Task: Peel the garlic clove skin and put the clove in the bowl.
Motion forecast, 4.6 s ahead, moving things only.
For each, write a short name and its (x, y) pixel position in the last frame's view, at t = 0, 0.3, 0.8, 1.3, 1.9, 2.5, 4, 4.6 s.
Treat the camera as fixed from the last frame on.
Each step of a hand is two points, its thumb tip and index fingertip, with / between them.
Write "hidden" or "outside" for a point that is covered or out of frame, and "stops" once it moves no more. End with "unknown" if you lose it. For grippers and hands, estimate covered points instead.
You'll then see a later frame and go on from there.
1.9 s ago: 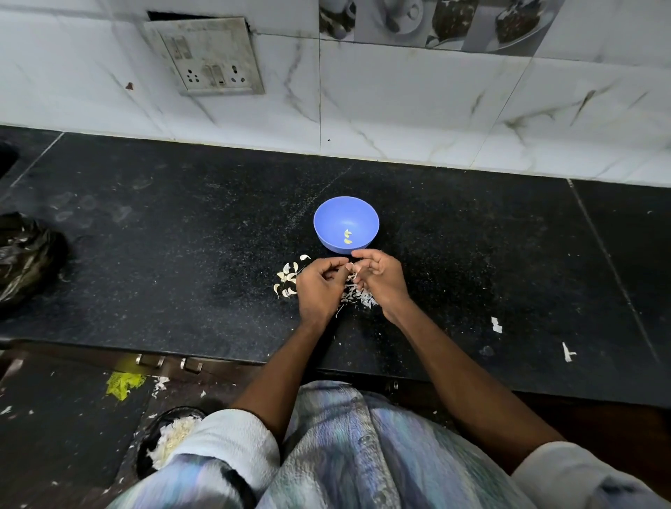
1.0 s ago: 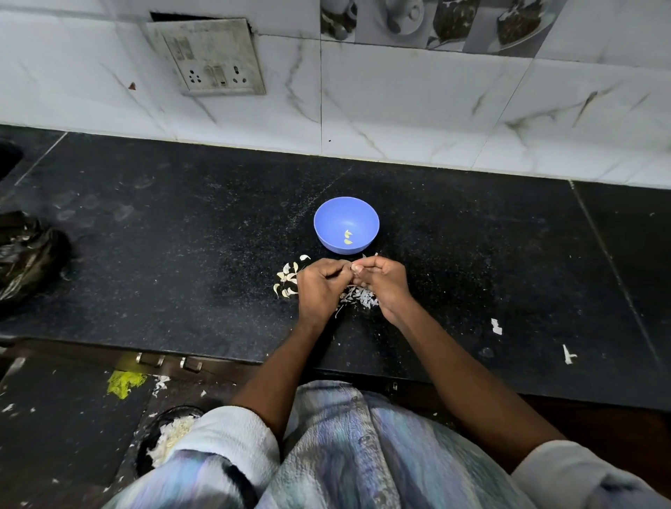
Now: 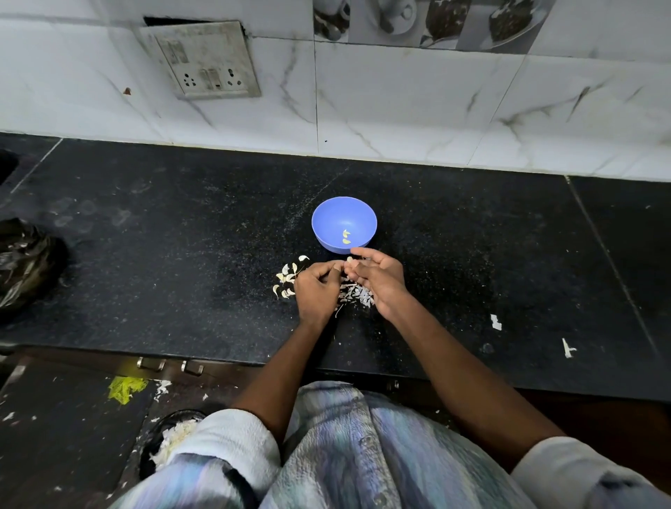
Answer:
left hand: (337, 269)/(344, 265) (339, 267)/(342, 263) (346, 269)/(349, 269) (351, 269)/(356, 265) (347, 266)/(349, 264) (344, 262)/(346, 267) (329, 263)/(334, 266) (343, 263)/(343, 267)

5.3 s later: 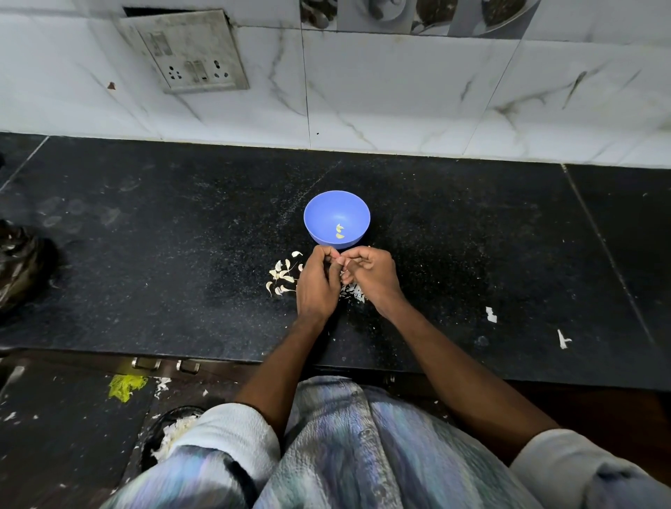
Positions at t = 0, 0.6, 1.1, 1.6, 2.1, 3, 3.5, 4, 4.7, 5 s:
left hand: (337, 257)/(336, 260) (332, 265)/(335, 268) (333, 261)/(338, 269) (340, 265)/(340, 258) (337, 268)/(339, 262) (323, 275)/(333, 275) (330, 269)/(336, 271) (341, 278)/(347, 270) (341, 281)/(345, 270) (325, 271)/(335, 271)
right hand: (347, 263)/(341, 261) (345, 272)/(339, 270) (348, 265)/(343, 260) (348, 265)/(347, 257) (347, 272)/(343, 269) (345, 276)/(340, 277) (347, 273)/(340, 272) (351, 266)/(346, 267) (362, 265)/(353, 266) (348, 273)/(344, 269)

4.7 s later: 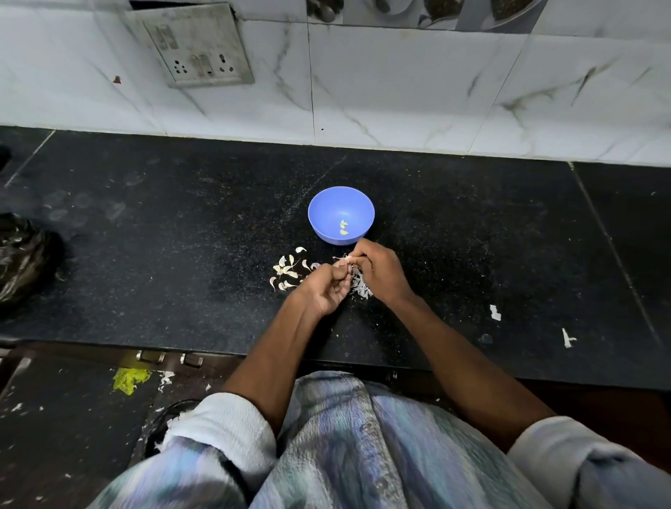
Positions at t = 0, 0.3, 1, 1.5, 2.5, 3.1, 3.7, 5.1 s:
left hand: (344, 276)/(349, 265) (329, 267)/(338, 267) (347, 270)/(354, 260) (351, 266)/(352, 260) (349, 268)/(348, 261) (344, 259)/(346, 263) (344, 263)/(346, 261) (351, 262)/(348, 259)
right hand: (366, 262)/(357, 262) (352, 268)/(347, 265) (361, 266)/(360, 264) (356, 264)/(355, 264) (351, 262)/(353, 263) (357, 260)/(353, 260) (358, 266)/(355, 260) (354, 258)/(354, 247)

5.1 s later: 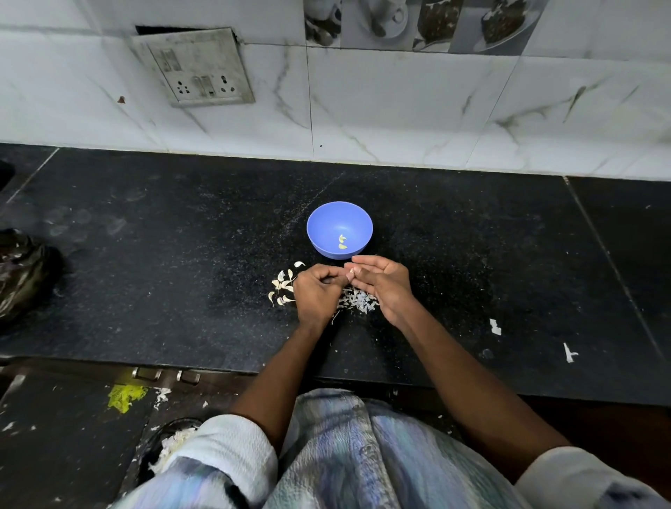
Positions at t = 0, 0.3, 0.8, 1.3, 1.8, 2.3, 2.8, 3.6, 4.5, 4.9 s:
small garlic clove: (350, 274) (350, 274) (351, 275) (352, 275) (350, 274) (356, 266) (357, 271) (339, 273) (341, 237) (341, 237)
left hand: (350, 277)/(346, 274) (345, 276)/(347, 275) (341, 277)/(344, 277) (346, 277)/(346, 275) (345, 276)/(346, 275) (337, 270)/(342, 270) (358, 279)/(356, 270) (332, 268)/(333, 285) (276, 279)/(292, 264) (254, 289)/(270, 280)
right hand: (353, 272)/(353, 262) (353, 279)/(352, 264) (351, 278)/(347, 263) (351, 279)/(349, 264) (349, 278)/(346, 269) (357, 271)/(353, 261) (357, 263)/(359, 273) (342, 274)/(344, 278) (309, 271)/(297, 267) (280, 300)/(277, 293)

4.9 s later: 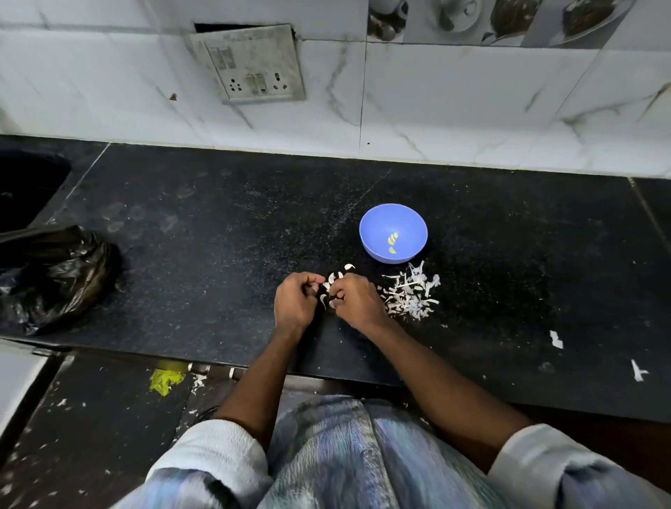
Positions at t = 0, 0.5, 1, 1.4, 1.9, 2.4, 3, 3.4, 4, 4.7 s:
small garlic clove: hidden (329, 300) (356, 272) (380, 269) (394, 273) (384, 277) (387, 283) (387, 275) (390, 284) (394, 280)
left hand: (307, 292)/(322, 283) (320, 304)/(325, 298) (352, 273)/(359, 266) (380, 269)/(380, 267) (389, 275)/(391, 276) (382, 280)/(382, 282) (379, 284)/(387, 283) (384, 273)/(386, 275) (385, 285)/(387, 288) (390, 276)/(389, 280)
right hand: (334, 304)/(330, 297) (340, 303)/(332, 303) (361, 273)/(358, 272) (384, 276)/(382, 270) (399, 279)/(399, 274) (386, 280)/(389, 277) (391, 284)/(389, 280) (391, 276)/(387, 273) (394, 285)/(389, 284) (395, 281)/(390, 278)

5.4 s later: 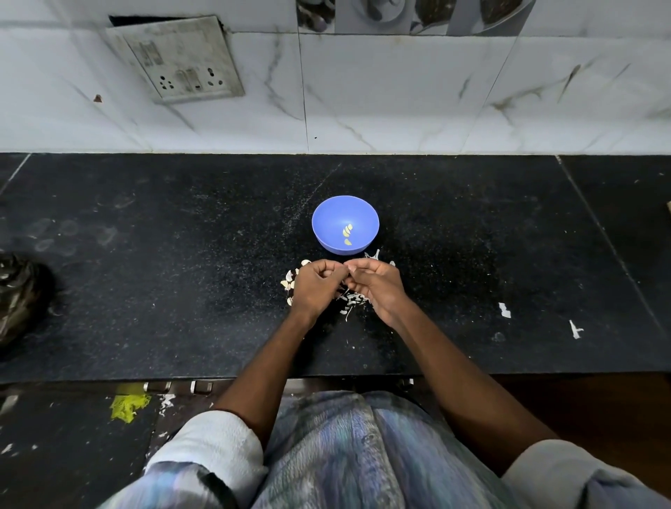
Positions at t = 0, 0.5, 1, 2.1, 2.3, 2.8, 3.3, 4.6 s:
left hand: (344, 269)/(346, 277) (343, 271)/(348, 273) (344, 264)/(344, 261) (343, 267)/(350, 265) (347, 267)/(349, 263) (344, 271)/(342, 275) (340, 272)/(346, 272) (345, 269)/(350, 267)
right hand: (349, 270)/(345, 267) (352, 259)/(346, 254) (353, 266)/(349, 261) (353, 271)/(349, 266) (351, 273)/(347, 267) (351, 276)/(348, 271) (348, 274)/(345, 267) (355, 270)/(352, 261)

